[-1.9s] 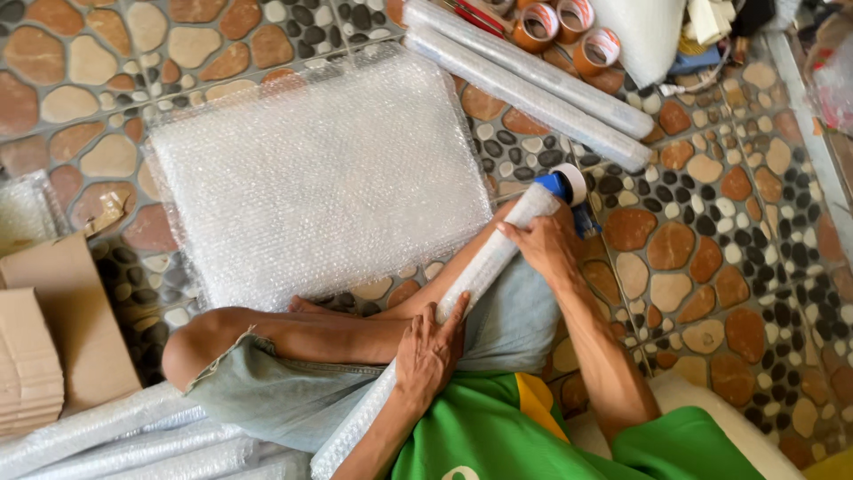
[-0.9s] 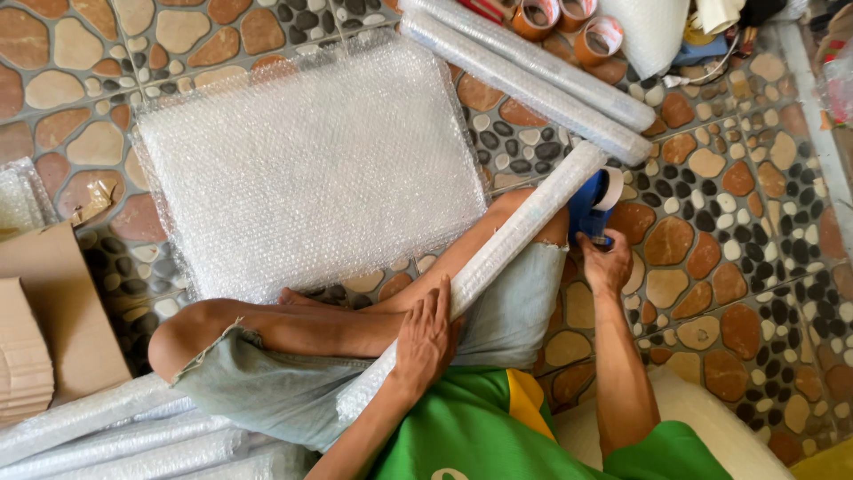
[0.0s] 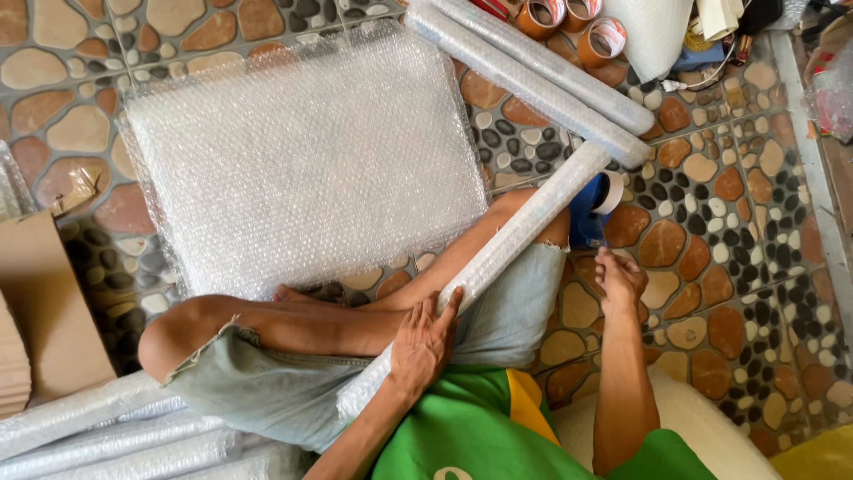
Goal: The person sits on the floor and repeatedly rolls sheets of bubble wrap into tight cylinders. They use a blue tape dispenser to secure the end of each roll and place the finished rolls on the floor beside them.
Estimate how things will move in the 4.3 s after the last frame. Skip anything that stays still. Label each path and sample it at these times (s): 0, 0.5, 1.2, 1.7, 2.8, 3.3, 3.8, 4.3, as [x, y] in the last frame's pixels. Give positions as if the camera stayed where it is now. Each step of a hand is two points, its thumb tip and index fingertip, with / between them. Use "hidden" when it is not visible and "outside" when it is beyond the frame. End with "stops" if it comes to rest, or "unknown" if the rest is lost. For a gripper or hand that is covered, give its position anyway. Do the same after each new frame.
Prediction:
bubble-wrapped roll: [475, 276] [476, 279] [481, 277] [483, 266] [486, 214] [533, 122] [533, 73] [543, 63]
left hand: [457, 322]/[461, 289] [456, 321]/[460, 288] [462, 323]/[468, 288] [464, 321]/[452, 280] [423, 297]/[425, 308] [462, 277]/[458, 280] [389, 267]/[364, 206] [397, 275]/[367, 212]
right hand: [599, 248]/[601, 258] [602, 271]/[612, 279] [509, 253]/[542, 249] [601, 238]/[616, 236] [431, 264]/[456, 266] [473, 226]/[495, 199] [571, 112]/[585, 69] outside

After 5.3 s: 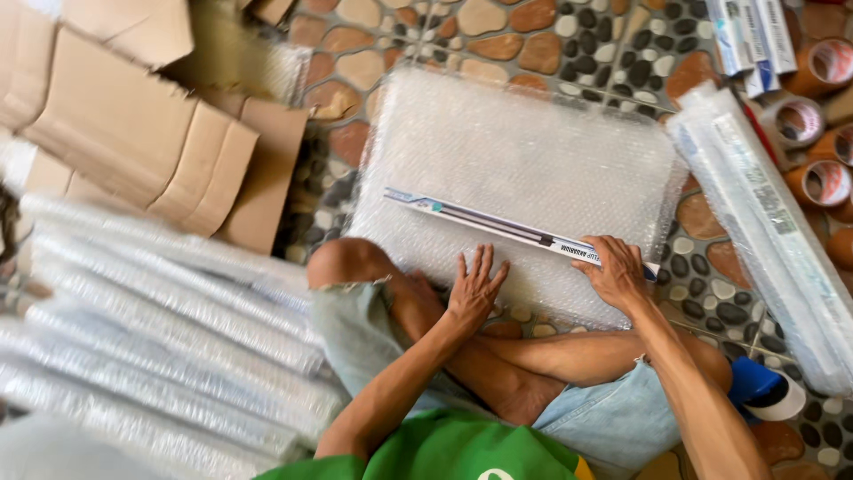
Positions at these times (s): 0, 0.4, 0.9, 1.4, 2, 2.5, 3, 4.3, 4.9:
bubble wrap sheet: [513, 193] [513, 193] [504, 197] [519, 182] [519, 180] [518, 176] [523, 156] [576, 301] [556, 355]
long narrow lamp box: [517, 233] [501, 237] [489, 233] [493, 233] [490, 235] [488, 230] [508, 179] hidden hidden
left hand: [494, 310]/[506, 265] [488, 281]/[496, 274] [477, 285]/[479, 273] [469, 250]/[468, 246] [485, 231]/[486, 228] [513, 231]/[487, 217] [538, 179]/[522, 149] [509, 343]/[521, 312] [546, 375]/[546, 364]
right hand: [571, 263]/[581, 240] [553, 267]/[559, 244] [559, 310]/[563, 289] [585, 272]/[581, 270] [570, 273]/[588, 251] [573, 255]/[596, 219] [558, 154]/[578, 136] [803, 430]/[816, 427] [718, 445]/[714, 451]

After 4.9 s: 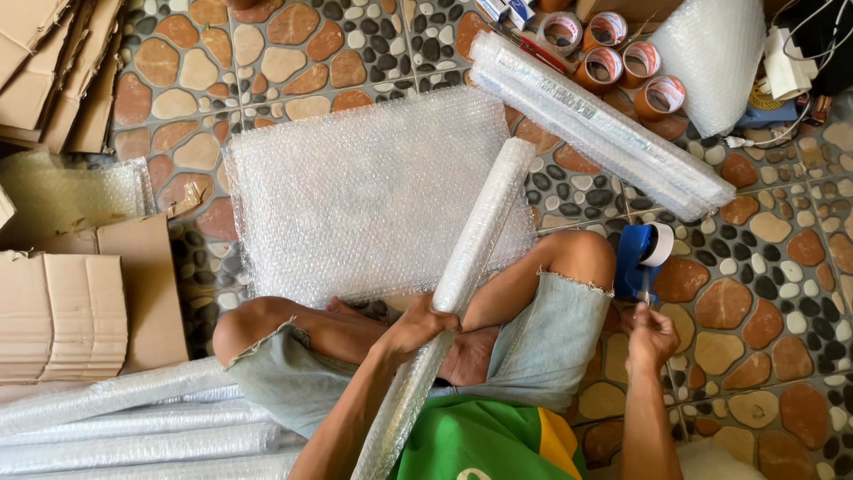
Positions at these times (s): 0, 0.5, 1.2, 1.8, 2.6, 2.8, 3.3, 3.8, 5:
bubble wrap sheet: [446, 304] [465, 303] [431, 308] [430, 306] [474, 255] [450, 261] [447, 264] [441, 272] [571, 105]
left hand: [461, 326]/[459, 318] [475, 334]/[464, 303] [443, 317]/[444, 295] [450, 310]/[448, 291] [455, 347]/[431, 308] [437, 345]/[410, 311] [430, 347]/[410, 308] [429, 345]/[409, 304] [429, 291]/[411, 242]
right hand: [644, 305]/[647, 312] [500, 247]/[516, 253] [642, 279]/[650, 279] [630, 303]/[639, 309] [468, 215]/[484, 222] [573, 238]/[583, 231] [652, 284]/[653, 287] [635, 306]/[640, 311] [579, 141]/[595, 103]

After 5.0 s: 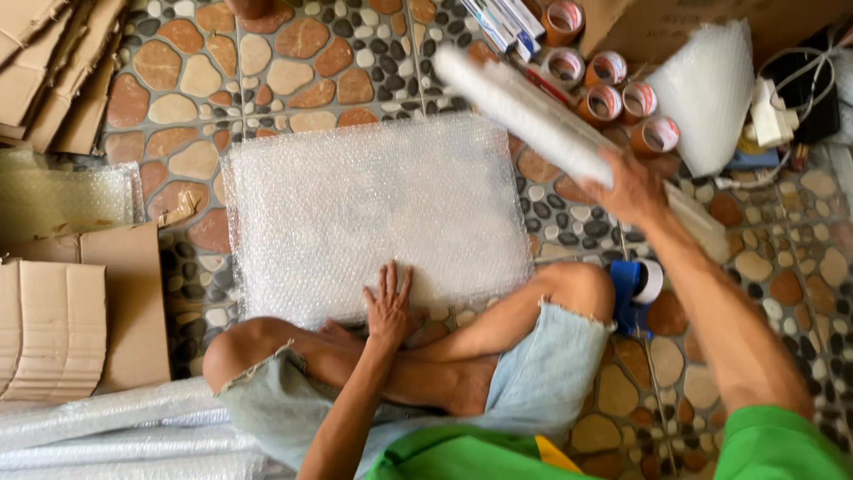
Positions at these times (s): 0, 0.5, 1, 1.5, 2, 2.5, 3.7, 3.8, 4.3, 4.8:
bubble wrap sheet: [576, 147] [584, 182] [580, 188] stops
bubble wrap sheet: [376, 217] [376, 217] [376, 217] [376, 217] [376, 217] [371, 220] [367, 207] [368, 206] [365, 187] [364, 157]
long narrow lamp box: [490, 20] [490, 20] [474, 11] [419, 76] [374, 265] [380, 261] [368, 259] [368, 257] [368, 206] [362, 160]
left hand: [425, 317]/[409, 267] [412, 313]/[396, 271] [405, 314]/[397, 277] [390, 306]/[390, 274] [384, 300]/[383, 287] [370, 299]/[379, 298] [397, 262]/[369, 252] [395, 254]/[367, 250] [402, 227]/[376, 201] [383, 180]/[374, 150]
right hand: [583, 182]/[599, 147] [567, 163]/[575, 155] [505, 64]/[505, 28] [475, 172]/[488, 149] [429, 268]/[421, 249] [435, 266]/[427, 247] [455, 254]/[462, 238] [452, 251]/[460, 226] [398, 194]/[416, 170] [402, 175]/[400, 150]

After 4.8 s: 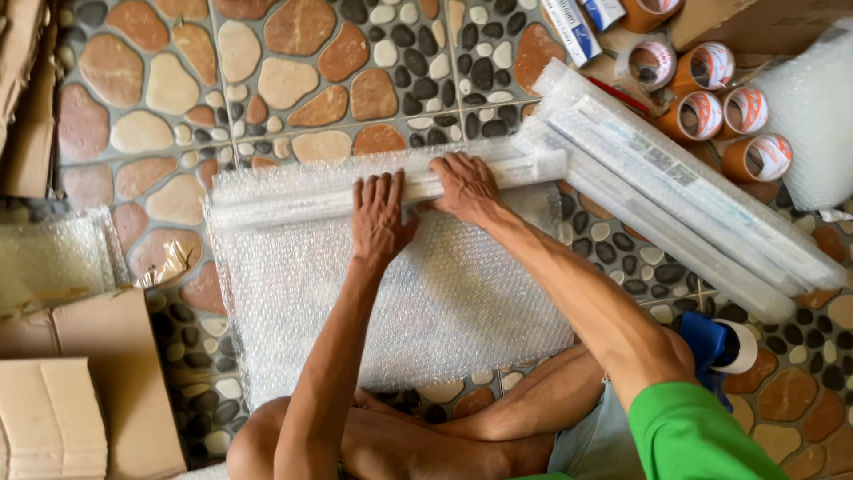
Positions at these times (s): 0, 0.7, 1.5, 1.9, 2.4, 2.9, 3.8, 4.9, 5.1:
bubble wrap sheet: [389, 187] [404, 453] [495, 462] [490, 473] [507, 459] outside [522, 456] [532, 375] [520, 371]
left hand: [412, 212]/[400, 173] [401, 460]/[399, 423] outside/[477, 454] outside/[487, 436] outside/[496, 435] outside outside/[530, 432] [513, 468]/[487, 424] [500, 452]/[477, 415]
right hand: [434, 201]/[432, 171] [647, 352]/[660, 325] [716, 395]/[715, 397] [712, 389]/[716, 387] [699, 412]/[702, 406] [666, 397]/[684, 394] [696, 410]/[708, 418] [731, 383]/[741, 381] [710, 402]/[725, 390]

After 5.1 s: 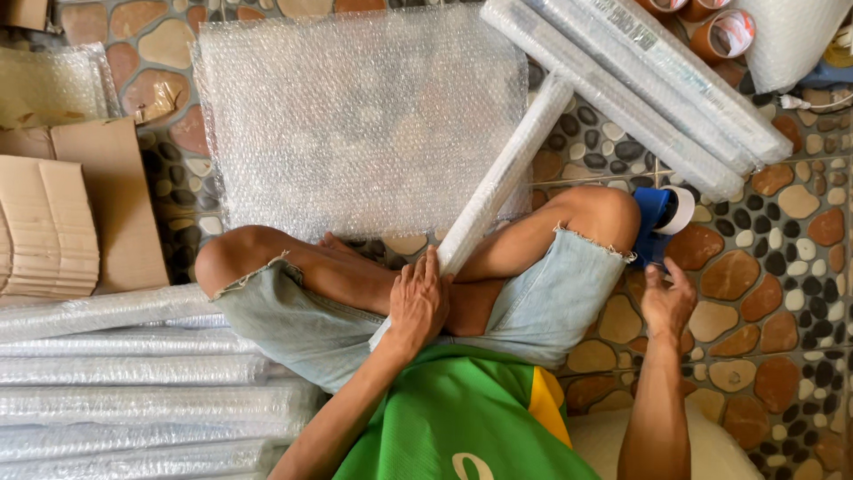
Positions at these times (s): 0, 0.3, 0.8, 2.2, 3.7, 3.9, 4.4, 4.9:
bubble wrap sheet: [476, 216] [474, 217] [474, 212] [646, 86] [624, 95] stops
long narrow lamp box: hidden hidden hidden hidden outside [649, 22] [382, 158] [383, 178]
long narrow lamp box: hidden hidden hidden outside [608, 29] [628, 50] [645, 52] [645, 52]
left hand: [449, 277]/[431, 246] [440, 278]/[433, 252] [437, 281]/[440, 263] [421, 233]/[413, 211] [457, 194]/[426, 160] [456, 207]/[421, 171] [388, 194]/[386, 147] [358, 191]/[357, 176]
right hand: [651, 266]/[667, 258] [663, 257]/[662, 257] [650, 262]/[657, 262] [643, 114]/[666, 70] [684, 123]/[723, 71] [700, 131]/[761, 77] [490, 178]/[493, 149] [448, 240]/[441, 217]

